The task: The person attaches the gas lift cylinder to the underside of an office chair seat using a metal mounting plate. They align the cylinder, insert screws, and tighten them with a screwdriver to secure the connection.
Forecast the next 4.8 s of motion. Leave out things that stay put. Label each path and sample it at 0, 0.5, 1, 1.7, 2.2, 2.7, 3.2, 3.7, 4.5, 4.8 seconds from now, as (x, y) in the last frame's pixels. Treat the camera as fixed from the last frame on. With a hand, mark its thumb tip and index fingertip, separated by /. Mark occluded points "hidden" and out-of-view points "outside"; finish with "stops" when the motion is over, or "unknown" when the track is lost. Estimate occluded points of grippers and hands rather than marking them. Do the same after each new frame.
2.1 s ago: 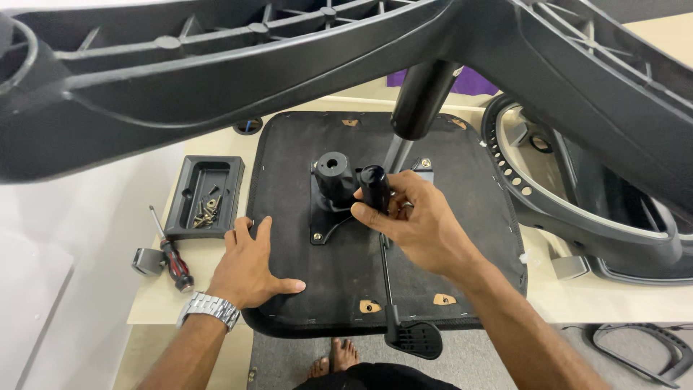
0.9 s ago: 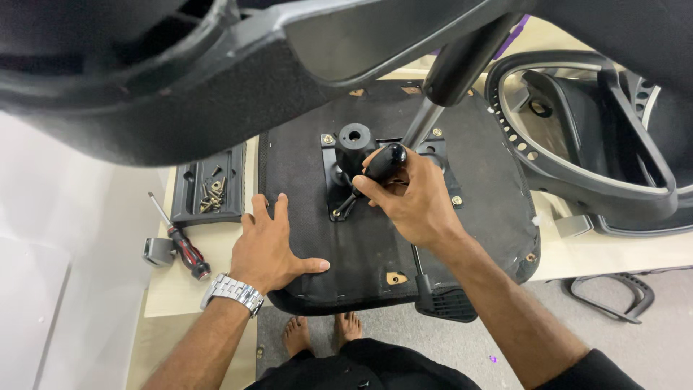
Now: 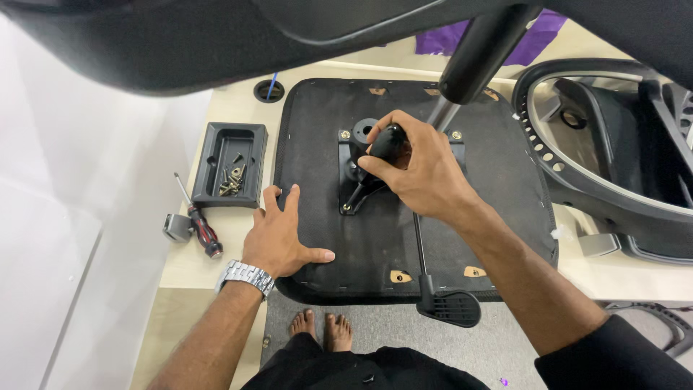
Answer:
black-handled screwdriver: (379, 158) (383, 170) (384, 170) (372, 158) (374, 165) (369, 154) (352, 158) (332, 173) (369, 172) (367, 169)
left hand: (331, 263)/(291, 188) (333, 259)/(293, 189) (332, 259)/(291, 189) (332, 259)/(291, 190) (329, 257)/(295, 192) (324, 263)/(298, 191) (361, 138)/(382, 123) (367, 164)/(347, 171) (386, 139)/(394, 171) (398, 141)/(374, 155)
right hand: (363, 162)/(376, 148) (365, 138)/(377, 171) (369, 146)/(384, 158) (358, 165)/(376, 135) (350, 149)/(355, 156) (360, 149)/(351, 125) (352, 150)/(359, 137) (411, 254)/(422, 249) (409, 259)/(419, 259) (408, 261)/(419, 265)

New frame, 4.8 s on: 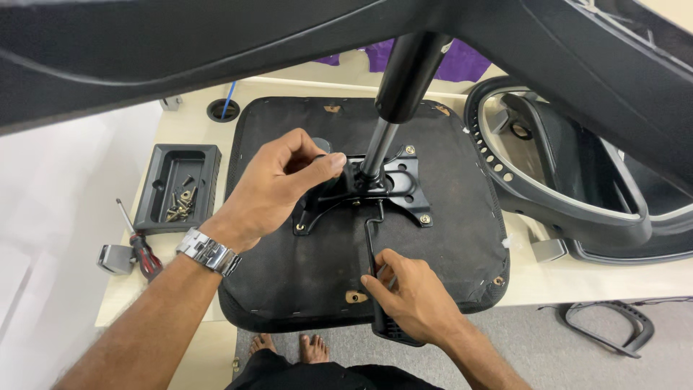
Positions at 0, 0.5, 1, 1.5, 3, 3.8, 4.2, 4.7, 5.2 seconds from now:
black-handled screwdriver: (312, 191) (274, 196) (299, 188) (295, 196) (349, 232) (351, 178) (342, 181) (337, 198) (321, 192)
left hand: (340, 162)/(320, 175) (296, 167)/(289, 198) (296, 158)/(318, 185) (319, 167)/(282, 180) (294, 177)/(294, 225) (279, 239)/(255, 206) stops
right hand: (366, 278)/(378, 281) (365, 278)/(377, 283) (363, 281)/(376, 283) (366, 282)/(376, 286) (345, 242)/(346, 237) (337, 182)/(350, 187) (328, 186)/(343, 188) (336, 214)/(332, 209) (314, 208)/(319, 187)

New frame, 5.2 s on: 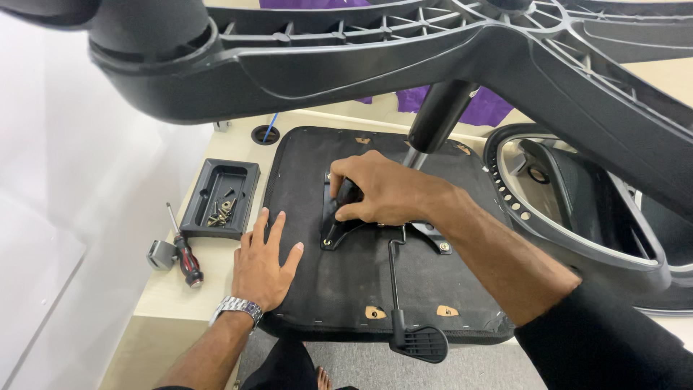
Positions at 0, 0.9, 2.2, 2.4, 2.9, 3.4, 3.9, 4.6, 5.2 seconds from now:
black-handled screwdriver: (343, 203) (345, 203) (336, 197) (334, 196) (333, 195) (346, 197) (344, 197) (343, 194) (340, 186)
left hand: (299, 248)/(280, 214) (298, 248)/(279, 213) (297, 245)/(278, 212) (297, 245)/(277, 212) (297, 245)/(278, 212) (296, 246)/(277, 212) (295, 246)/(276, 212) (295, 247)/(277, 213) (297, 267)/(277, 229)
right hand: (336, 216)/(342, 198) (332, 192)/(339, 188) (331, 186)/(335, 176) (329, 184)/(332, 172) (323, 184)/(331, 173) (320, 185)/(341, 199) (328, 178)/(331, 189) (334, 212)/(328, 195) (332, 187)/(325, 171)

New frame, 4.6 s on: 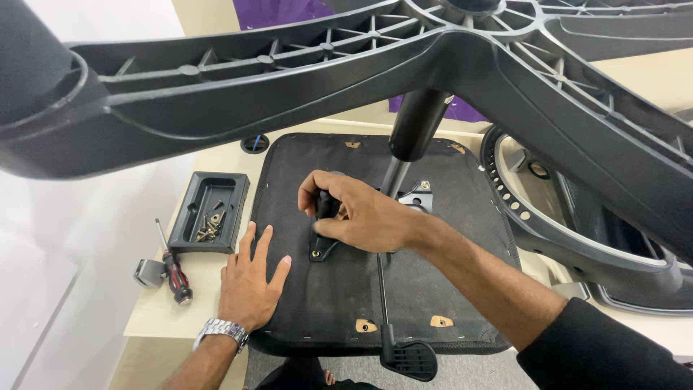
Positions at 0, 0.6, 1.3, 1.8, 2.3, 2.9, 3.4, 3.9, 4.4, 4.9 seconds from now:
black-handled screwdriver: (325, 211) (320, 203) (331, 225) (328, 229) (324, 229) (320, 211) (321, 222) (313, 229) (315, 217) (312, 215)
left hand: (286, 262)/(267, 228) (290, 283)/(268, 244) (291, 284)/(268, 242) (291, 287)/(267, 244) (291, 287)/(266, 242) (293, 287)/(269, 241) (294, 288)/(270, 242) (294, 289)/(270, 243) stops
right hand: (315, 230)/(309, 213) (313, 205)/(304, 188) (314, 180)/(312, 198) (330, 230)/(342, 221) (325, 216)/(336, 224) (319, 204)/(306, 189) (307, 202)/(321, 193) (294, 236)/(307, 225) (303, 232)/(297, 208) (283, 195)/(290, 171)

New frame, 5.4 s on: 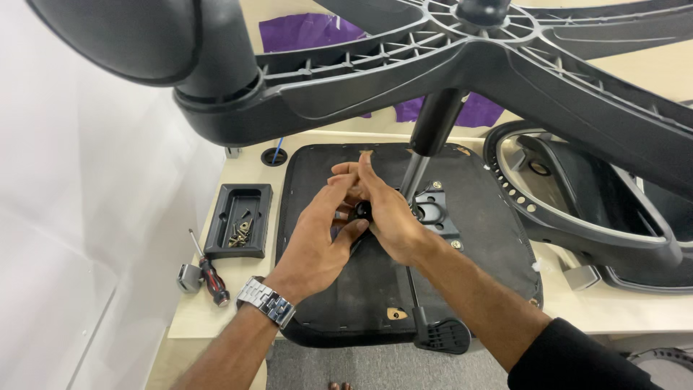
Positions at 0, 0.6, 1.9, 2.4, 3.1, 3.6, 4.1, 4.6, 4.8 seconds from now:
black-handled screwdriver: (361, 216) (347, 209) (351, 208) (350, 201) (348, 204) (344, 212) (345, 201) (325, 220) (343, 218)
left hand: (362, 223)/(362, 169) (364, 206)/(359, 192) (372, 165)/(369, 203) (369, 183)/(368, 189) (351, 173)/(368, 194) (372, 202)/(353, 206) (355, 183)/(360, 199) (347, 196)/(341, 221) (349, 190)/(357, 220)
right hand: (371, 156)/(334, 175) (405, 258)/(429, 264) (394, 285)/(407, 293) (393, 288)/(405, 296) (392, 292)/(404, 297) stops

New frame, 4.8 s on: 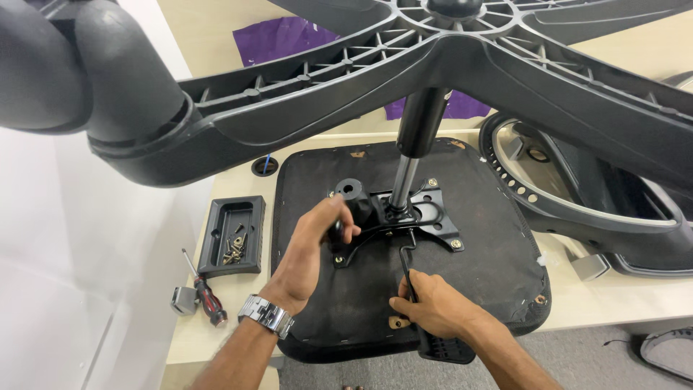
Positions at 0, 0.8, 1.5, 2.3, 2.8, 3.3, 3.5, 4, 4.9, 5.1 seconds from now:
black-handled screwdriver: (336, 232) (326, 224) (338, 217) (316, 235) (335, 221) (322, 222) (326, 223) (338, 216) (323, 212) (337, 210)
left hand: (339, 202)/(351, 232) (351, 200)/(344, 214) (357, 204)/(348, 215) (323, 209)/(322, 214) (336, 188)/(350, 203) (339, 195)/(328, 217) (345, 187)/(346, 228) (344, 185)/(352, 198) (310, 175)/(334, 187) (352, 190)/(336, 195)
right hand: (393, 301)/(408, 302) (389, 301)/(404, 305) (393, 295)/(404, 303) (402, 289)/(411, 302) stops

